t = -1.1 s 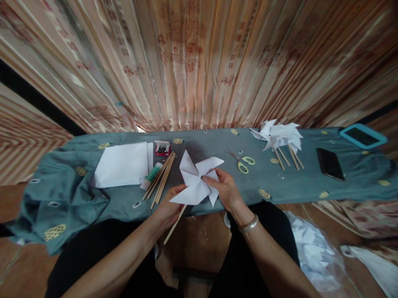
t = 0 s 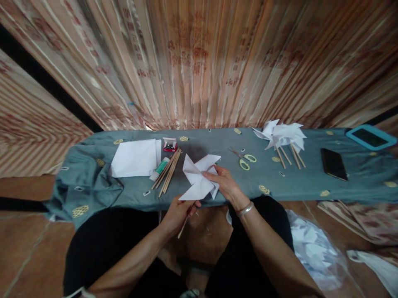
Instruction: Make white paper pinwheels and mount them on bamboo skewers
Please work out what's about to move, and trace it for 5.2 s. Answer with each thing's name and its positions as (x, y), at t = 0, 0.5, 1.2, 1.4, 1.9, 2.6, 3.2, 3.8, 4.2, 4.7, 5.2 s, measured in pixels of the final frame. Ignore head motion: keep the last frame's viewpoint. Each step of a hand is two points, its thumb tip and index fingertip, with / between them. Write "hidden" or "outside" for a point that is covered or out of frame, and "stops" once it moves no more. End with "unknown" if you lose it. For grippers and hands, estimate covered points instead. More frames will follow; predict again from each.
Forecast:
white paper pinwheel: (201, 175) (197, 182) (201, 187) (200, 187) (201, 187) (199, 186) stops
bamboo skewer: (188, 215) (189, 223) (196, 227) (197, 227) (198, 226) (197, 224) (194, 224) (196, 225) (196, 224) (197, 224) (195, 218)
left hand: (200, 198)/(200, 206) (198, 205)/(199, 213) (205, 206)/(204, 209) (204, 205)/(207, 205) (204, 206)/(206, 207) (204, 203)/(204, 210) stops

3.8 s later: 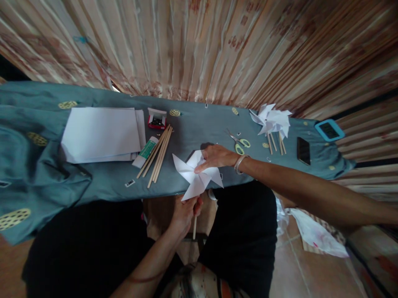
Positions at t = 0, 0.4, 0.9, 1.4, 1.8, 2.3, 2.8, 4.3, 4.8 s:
white paper pinwheel: (195, 173) (195, 173) (195, 172) (196, 170) (197, 166) (188, 114) (187, 112) (197, 126) (199, 127)
bamboo skewer: (195, 216) (195, 215) (196, 215) (194, 209) (195, 205) (195, 164) (194, 154) (196, 157) (198, 158)
small metal thumbtack: hidden hidden hidden hidden (202, 168) (201, 108) (199, 105) (206, 125) (209, 125)
left hand: (202, 193)/(200, 199) (203, 192)/(201, 198) (203, 192)/(202, 197) (203, 193)/(200, 202) (203, 193)/(202, 200) (205, 151)/(202, 151) (199, 143)/(198, 140) (200, 154)/(199, 159) (204, 156)/(201, 161)
right hand: (194, 173)/(207, 166) (194, 171)/(206, 165) (194, 172)/(206, 166) (195, 170)/(209, 167) (203, 154)/(209, 158) (207, 174)/(199, 174) (189, 166)/(184, 166) (243, 135)/(237, 127) (238, 138)/(239, 129)

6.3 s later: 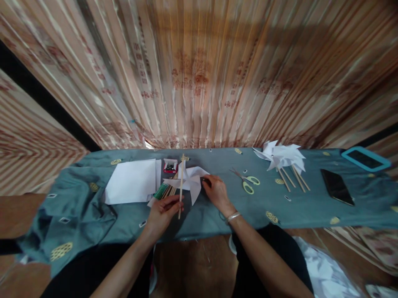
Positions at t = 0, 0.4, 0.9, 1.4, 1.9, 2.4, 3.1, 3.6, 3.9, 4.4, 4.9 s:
white paper pinwheel: (191, 180) (191, 180) (191, 180) (191, 180) (194, 174) (193, 170) (203, 179) (204, 183) (204, 183) (206, 185) (207, 186)
bamboo skewer: (182, 187) (167, 174) (148, 184) stops
left hand: (185, 203)/(183, 197) (167, 197)/(165, 192) (147, 193)/(144, 186) (185, 190)/(183, 186) (198, 175)/(193, 175) (202, 172)/(197, 169) (211, 183)/(205, 175) (213, 188)/(208, 182) (212, 186)/(208, 181) (214, 189)/(211, 181) (214, 190)/(212, 181)
right hand: (205, 182)/(201, 178) (206, 183)/(203, 186) (211, 190)/(210, 190) (214, 189)/(213, 187) (218, 187)/(216, 184) (228, 182)/(226, 176) (225, 182)/(221, 179) (216, 187)/(215, 184) stops

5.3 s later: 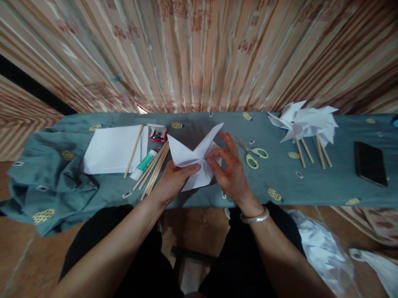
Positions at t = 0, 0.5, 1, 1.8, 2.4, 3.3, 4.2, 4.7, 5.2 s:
white paper pinwheel: (197, 160) (197, 160) (198, 161) (199, 162) (202, 164) (191, 172) (183, 197) (200, 214) (211, 195)
bamboo skewer: (133, 151) (133, 151) (133, 151) (133, 151) (133, 151) (133, 151) (117, 132) (188, 187) (208, 179)
left hand: (203, 166)/(201, 156) (202, 166)/(200, 156) (205, 167)/(203, 159) (206, 166)/(202, 157) (204, 170)/(203, 163) (170, 183)/(189, 166) (124, 125)/(130, 122) (200, 184)/(201, 177) (210, 191)/(208, 189)
right hand: (209, 160)/(206, 160) (208, 161)/(205, 160) (207, 160)/(206, 160) (205, 160)/(218, 136) (207, 166)/(208, 162) (198, 172)/(202, 168) (185, 196)/(185, 197) (209, 213)/(203, 203) (227, 200)/(221, 186)

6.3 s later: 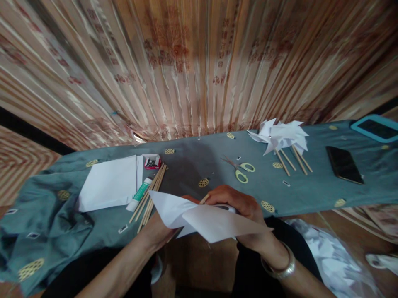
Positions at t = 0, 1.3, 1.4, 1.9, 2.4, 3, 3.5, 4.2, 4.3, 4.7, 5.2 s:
white paper pinwheel: (200, 218) (203, 228) (203, 231) (204, 228) (202, 228) (199, 225) (195, 208) (199, 200) (199, 200) (200, 205) (197, 213)
bamboo skewer: (201, 203) (199, 213) (199, 215) (202, 216) (200, 217) (200, 215) (191, 227) (179, 243) (181, 242) (189, 247) (191, 260)
left hand: (201, 217)/(196, 218) (195, 218)/(196, 217) (196, 218)/(196, 219) (195, 225)/(196, 225) (195, 214)/(193, 219) (190, 212)/(192, 220) (199, 213)/(193, 215) (201, 212)/(197, 205) (201, 213)/(198, 207) (204, 221)/(201, 212) (206, 237)/(202, 223)
right hand: (209, 223)/(206, 209) (214, 232)/(204, 216) (212, 230)/(205, 216) (214, 224)/(206, 222) (211, 225)/(204, 222) (211, 219)/(204, 218) (200, 207)/(202, 200) (201, 201)/(201, 195) (201, 202)/(201, 196) (202, 208)/(201, 199) (198, 215)/(199, 206)

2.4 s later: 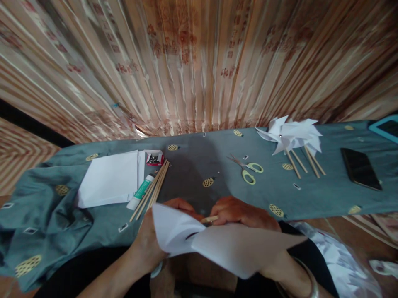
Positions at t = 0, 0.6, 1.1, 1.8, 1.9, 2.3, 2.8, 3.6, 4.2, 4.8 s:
white paper pinwheel: (210, 238) (207, 234) (201, 212) (205, 202) (204, 202) (205, 208) (202, 217) (187, 229) (183, 227) (186, 227)
bamboo skewer: (205, 221) (204, 219) (194, 233) (181, 250) (184, 249) (193, 257) (195, 275) (179, 292) (180, 288) (184, 291)
left hand: (202, 221)/(198, 225) (197, 220)/(198, 226) (205, 219)/(198, 219) (207, 215)/(202, 207) (207, 217)/(202, 209) (209, 226)/(206, 214) (212, 244)/(207, 227) (188, 263)/(189, 274) (186, 270)/(190, 264) (194, 266)/(195, 257)
right hand: (221, 235)/(212, 231) (221, 229)/(212, 226) (206, 211)/(209, 203) (207, 204)/(207, 197) (207, 206)/(207, 198) (209, 213)/(207, 201) (204, 220)/(204, 208) (184, 234)/(188, 220) (184, 227)/(186, 214) (187, 226)/(195, 218)

